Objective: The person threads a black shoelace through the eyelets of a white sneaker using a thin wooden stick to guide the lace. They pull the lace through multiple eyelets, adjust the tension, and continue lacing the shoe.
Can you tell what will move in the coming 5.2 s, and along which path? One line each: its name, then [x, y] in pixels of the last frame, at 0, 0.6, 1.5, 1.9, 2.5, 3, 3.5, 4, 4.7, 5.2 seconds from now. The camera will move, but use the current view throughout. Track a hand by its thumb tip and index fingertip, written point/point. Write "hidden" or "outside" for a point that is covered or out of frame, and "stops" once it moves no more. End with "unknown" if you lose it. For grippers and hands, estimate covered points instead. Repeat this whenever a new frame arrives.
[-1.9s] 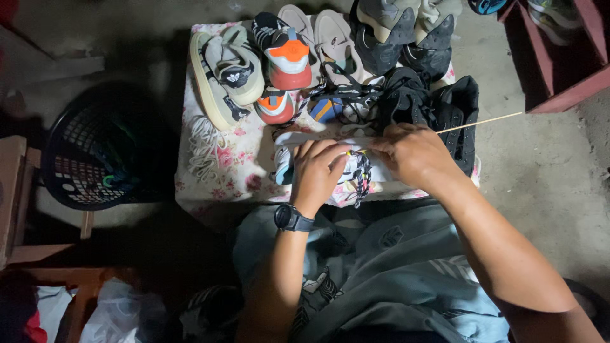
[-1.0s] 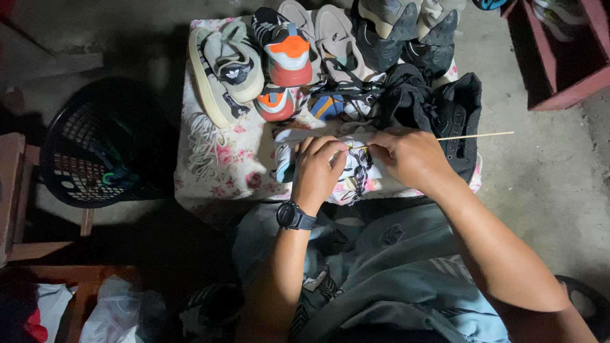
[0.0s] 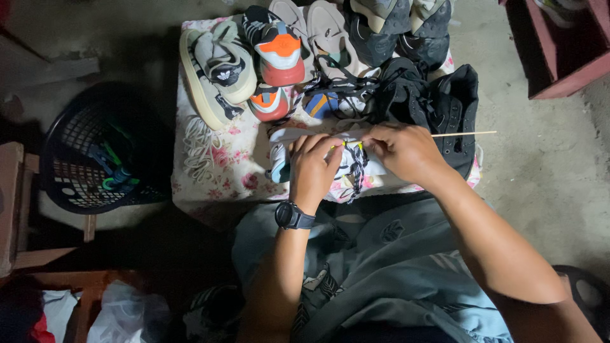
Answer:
thin wooden stick: [429, 135] [417, 133] [435, 140] [437, 139] [433, 135] [435, 143] [427, 144] [427, 149] [419, 147] [422, 146]
right hand: [372, 147]/[367, 140] [366, 150]/[355, 140] [385, 156]/[371, 141] [380, 151]/[370, 140] [379, 152]/[363, 139] [381, 156]/[365, 142] [372, 153]/[363, 143] [370, 153]/[365, 146] [369, 153]/[363, 147] [374, 154]/[364, 147]

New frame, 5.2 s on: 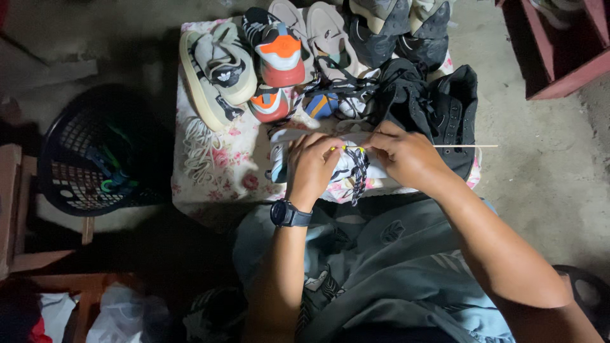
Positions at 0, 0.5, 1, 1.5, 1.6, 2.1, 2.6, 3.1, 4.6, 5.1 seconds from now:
thin wooden stick: [424, 146] [423, 148] [429, 151] [415, 148] [415, 147] [420, 143] [420, 140] [424, 141] [447, 144] [420, 150]
right hand: [376, 154]/[366, 147] [371, 159]/[363, 147] [373, 158]/[361, 147] [374, 151]/[368, 145] [373, 148]/[367, 144] [368, 153]/[360, 143] [362, 147]/[365, 142] [365, 146]/[371, 141] [382, 152]/[387, 143] [374, 146]/[370, 136]

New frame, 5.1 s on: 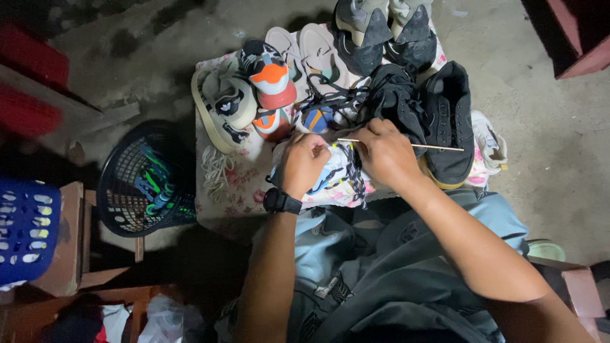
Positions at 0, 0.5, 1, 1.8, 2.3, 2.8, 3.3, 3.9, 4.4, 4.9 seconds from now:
white sneaker with blue lining: [334, 165] [325, 162] [320, 161] [327, 177] [323, 175] [321, 173] [321, 173] [320, 176] [323, 174] [319, 165]
black shoelace with white flecks: [354, 172] [348, 165] [351, 167] [337, 194] [333, 182] [346, 163] [354, 159] [251, 193] [322, 186] [322, 186]
thin wooden stick: [402, 145] [410, 143] [413, 157] [364, 162] [394, 134] [484, 113] [520, 115] [377, 200] [351, 175] [333, 161]
left hand: [325, 149]/[321, 146] [227, 129]/[222, 135] [219, 179]/[212, 179] [317, 185]/[307, 176] [305, 181]/[304, 179] [292, 178]/[292, 176] [270, 165]/[268, 157] [132, 166]/[129, 149] [315, 181]/[295, 167] [341, 196]/[297, 159]
right hand: [357, 145]/[352, 137] [358, 148]/[359, 139] [364, 163]/[366, 140] [354, 171]/[355, 171] [375, 122]/[369, 120] [482, 74]/[488, 67] [583, 61]/[571, 66] [342, 199]/[342, 183] [342, 190]/[347, 170] [329, 167]/[334, 153]

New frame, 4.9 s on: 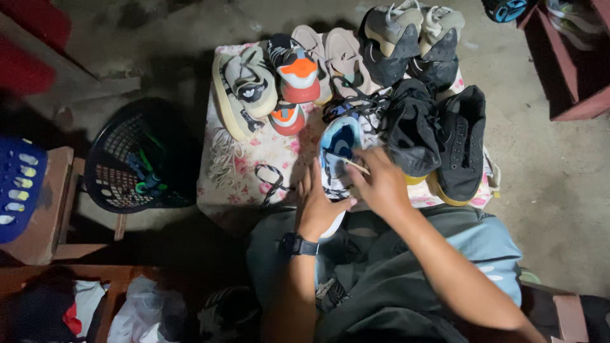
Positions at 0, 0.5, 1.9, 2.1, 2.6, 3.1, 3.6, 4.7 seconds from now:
black shoelace with white flecks: [335, 192] [335, 192] [356, 188] [353, 186] [348, 193] [351, 192] [347, 190] [341, 188]
thin wooden stick: [355, 166] [343, 139] [408, 178] [393, 180] [373, 184] [381, 187] [390, 202] [408, 202]
left hand: [352, 202]/[312, 160] [348, 191]/[315, 156] [372, 213]/[373, 218] [355, 192]/[362, 201] [348, 198]/[355, 196] [348, 196]/[358, 190] [342, 187]/[347, 177] [333, 178]/[330, 162]
right hand: [350, 171]/[356, 158] [348, 153]/[351, 154] [396, 192]/[392, 186] [396, 191]/[397, 184] [376, 198]/[374, 190] [374, 197]/[370, 192] [377, 202]/[374, 193] [348, 182]/[347, 172]

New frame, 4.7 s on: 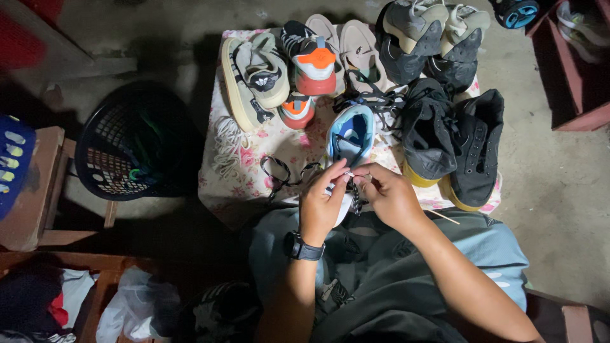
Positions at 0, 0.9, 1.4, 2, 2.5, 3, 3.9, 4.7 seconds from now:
black shoelace with white flecks: [353, 189] [347, 182] [344, 184] [345, 184] [346, 183] [344, 182] stops
thin wooden stick: [419, 207] [448, 198] [443, 192] [426, 194] [425, 192] [424, 191] [437, 190] [446, 195]
left hand: [345, 177]/[342, 160] [338, 174]/[334, 172] [335, 176]/[331, 170] [338, 173]/[332, 173] [337, 174]/[331, 171] [337, 174]/[332, 171] [335, 173]/[331, 169] [329, 169]/[330, 165]
right hand: [358, 182]/[357, 172] [352, 176]/[350, 170] [352, 178]/[349, 173] [359, 180]/[358, 173] [357, 179]/[356, 174] [350, 176]/[343, 163] [353, 177]/[344, 166] [357, 174]/[350, 163]

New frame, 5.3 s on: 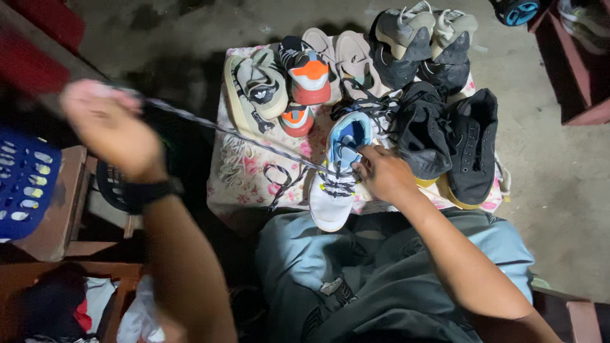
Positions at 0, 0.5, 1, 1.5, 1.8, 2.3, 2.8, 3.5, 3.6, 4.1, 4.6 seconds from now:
black shoelace with white flecks: [286, 155] [336, 181] [340, 179] stops
thin wooden stick: [364, 161] [365, 159] [370, 150] [364, 177] [368, 174] [376, 173] [356, 176] [352, 175] [352, 174] [358, 172] [346, 176]
left hand: [94, 91]/[105, 88] [323, 170]/[320, 152] [324, 171]/[322, 166] [328, 173]/[325, 162] [330, 173]/[328, 166] [324, 167]/[324, 162] [337, 172]/[335, 170] [336, 168]/[333, 176] [338, 169]/[333, 177] [335, 171]/[335, 166] [336, 178]/[336, 172]
right hand: [355, 167]/[360, 153] [353, 165]/[359, 151] [360, 160]/[367, 141] [355, 179]/[357, 171] [360, 180]/[357, 176] [364, 179]/[361, 174] [353, 180]/[356, 174] [352, 191]/[350, 181] [353, 189]/[351, 180] [357, 179]/[360, 171] [348, 181]/[348, 170]

